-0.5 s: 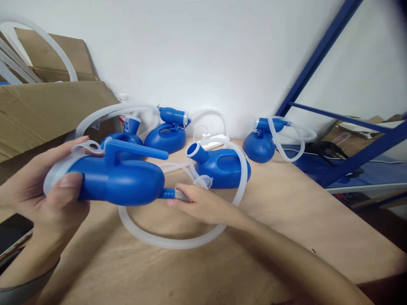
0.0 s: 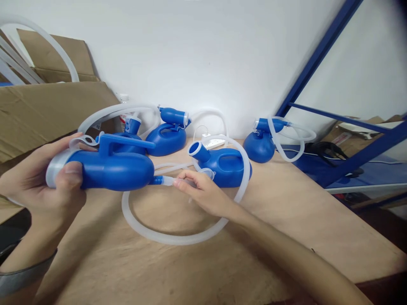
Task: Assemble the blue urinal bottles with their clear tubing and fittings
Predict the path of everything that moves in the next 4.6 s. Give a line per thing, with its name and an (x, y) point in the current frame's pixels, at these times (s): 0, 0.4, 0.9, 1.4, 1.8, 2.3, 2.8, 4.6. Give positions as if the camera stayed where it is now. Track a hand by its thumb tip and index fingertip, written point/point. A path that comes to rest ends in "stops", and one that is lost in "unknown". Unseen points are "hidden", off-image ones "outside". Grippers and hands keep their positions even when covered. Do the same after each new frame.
blue urinal funnel with handle: (109, 170) (131, 169) (134, 171) (141, 179) (155, 163) (149, 159) (156, 166) (130, 152)
clear corrugated hose with cap: (178, 240) (183, 243) (187, 240) (188, 239) (187, 239) (185, 234) (183, 233) (176, 230)
left hand: (91, 162)/(84, 137) (125, 167)/(114, 142) (145, 181)/(117, 146) (156, 188)/(124, 159) (168, 171)/(142, 135) (156, 158)/(134, 134) (167, 171)/(138, 132) (129, 150)/(109, 135)
right hand: (170, 180)/(176, 191) (178, 174)/(174, 177) (182, 173)/(176, 178) (180, 176)/(175, 181) (186, 167)/(179, 170) (202, 171)/(196, 168) (214, 182)/(210, 184) (201, 164)/(197, 150)

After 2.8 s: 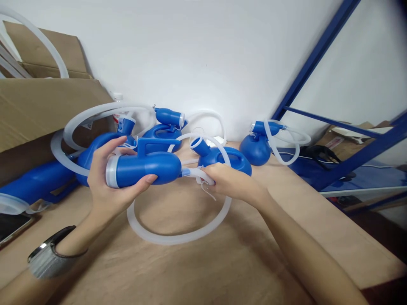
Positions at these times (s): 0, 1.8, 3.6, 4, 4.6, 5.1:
blue urinal funnel with handle: (146, 169) (121, 153) hidden (168, 155) stops
left hand: (159, 174)/(126, 132) (119, 151)/(98, 135) unknown
right hand: (209, 185)/(204, 187) (195, 167)/(191, 151) (195, 162)/(190, 160) (197, 163)/(197, 170) (200, 164)/(198, 165) (196, 164)/(198, 159)

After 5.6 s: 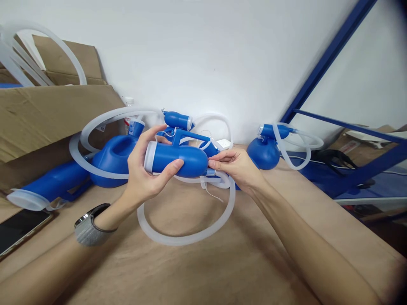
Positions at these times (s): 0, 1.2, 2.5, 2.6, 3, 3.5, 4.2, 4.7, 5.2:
blue urinal funnel with handle: (178, 159) (172, 157) (181, 164) (181, 164) (180, 164) (179, 164) (181, 165) (182, 167) (176, 161)
left hand: (183, 160)/(171, 126) (178, 164)/(157, 121) (190, 173)/(176, 127) (190, 173)/(175, 126) (188, 172)/(174, 124) (187, 173)/(174, 124) (190, 177)/(181, 127) (191, 177)/(190, 130) (184, 168)/(176, 123)
right hand: (206, 163)/(208, 160) (213, 155)/(204, 170) unknown

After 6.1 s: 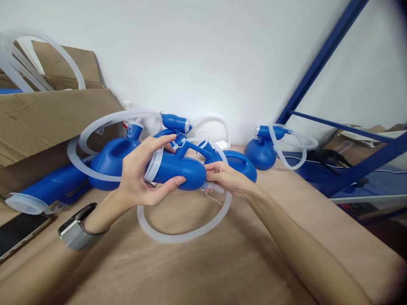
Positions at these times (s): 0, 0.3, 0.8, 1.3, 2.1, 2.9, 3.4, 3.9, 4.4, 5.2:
blue urinal funnel with handle: (178, 170) (177, 170) (174, 161) (168, 157) (171, 159) (165, 166) (140, 230) (179, 290) hidden hidden
clear corrugated hose with cap: (177, 238) (177, 238) (177, 237) (177, 238) (177, 238) (177, 240) (186, 243) (175, 247) (168, 266) (179, 203)
blue urinal bottle: (234, 166) (234, 166) (234, 166) (234, 166) (234, 166) (234, 166) (227, 172) (228, 175) (227, 177) (223, 178)
left hand: (187, 178)/(180, 136) (186, 177)/(180, 136) (180, 168)/(169, 128) (173, 159)/(162, 123) (174, 161)/(164, 124) (163, 166)/(154, 136) (103, 264)/(150, 207) (194, 204)/(206, 185) (188, 154)/(184, 141) (194, 145)/(180, 157)
right hand: (194, 177)/(189, 177) (193, 171)/(191, 184) (194, 159)/(195, 172) (195, 162)/(194, 170) (194, 164)/(192, 172) (197, 172)/(196, 157) (221, 157)/(220, 147) (218, 158)/(220, 159) (223, 153)/(220, 157) (217, 159)/(208, 147)

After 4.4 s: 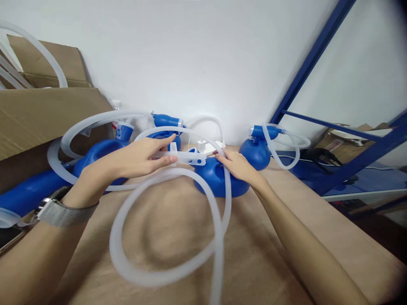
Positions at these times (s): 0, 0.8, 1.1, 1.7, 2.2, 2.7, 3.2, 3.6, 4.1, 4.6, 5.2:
clear corrugated hose with cap: (156, 280) (170, 208) (160, 208) (165, 205) (168, 201) (163, 199) (163, 200) (159, 199) (158, 194) (160, 193) (164, 192)
blue urinal bottle: (221, 178) (216, 180) (216, 181) (216, 181) (213, 181) (207, 185) stops
left hand: (178, 156)/(175, 141) (185, 146)/(172, 159) (193, 153)/(177, 159) (197, 168)/(184, 153) (194, 171)/(181, 157) (188, 173)/(182, 153) (190, 171)/(183, 145) (186, 170)/(185, 154) (194, 159)/(188, 163) (189, 162)/(188, 166) (189, 161)/(180, 168)
right hand: (216, 153)/(213, 157) (210, 160)/(202, 148) (210, 159)/(203, 157) (212, 166)/(201, 154) (207, 160)/(198, 162) (203, 143)/(194, 163) (192, 160)/(194, 166) (189, 164)/(194, 165) (195, 164)/(194, 163) (191, 165)/(194, 164) (191, 164)/(195, 164)

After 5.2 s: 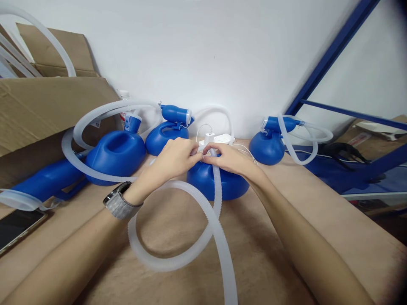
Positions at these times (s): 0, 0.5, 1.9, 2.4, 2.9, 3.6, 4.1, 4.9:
blue urinal funnel with handle: hidden hidden hidden hidden hidden outside (198, 239) (205, 216)
clear corrugated hose with cap: (173, 184) (174, 185) (172, 184) (175, 184) (167, 155) (150, 92) (130, 91) (131, 85)
left hand: (199, 154)/(190, 160) (196, 153)/(188, 158) (204, 156)/(195, 153) (194, 161)/(190, 147) unknown
right hand: (201, 157)/(204, 157) (200, 158)/(203, 158) (201, 159)/(201, 156) (206, 166)/(201, 158) (207, 168)/(201, 159) (207, 162)/(204, 167) (221, 148)/(202, 148) (183, 173)/(172, 160)

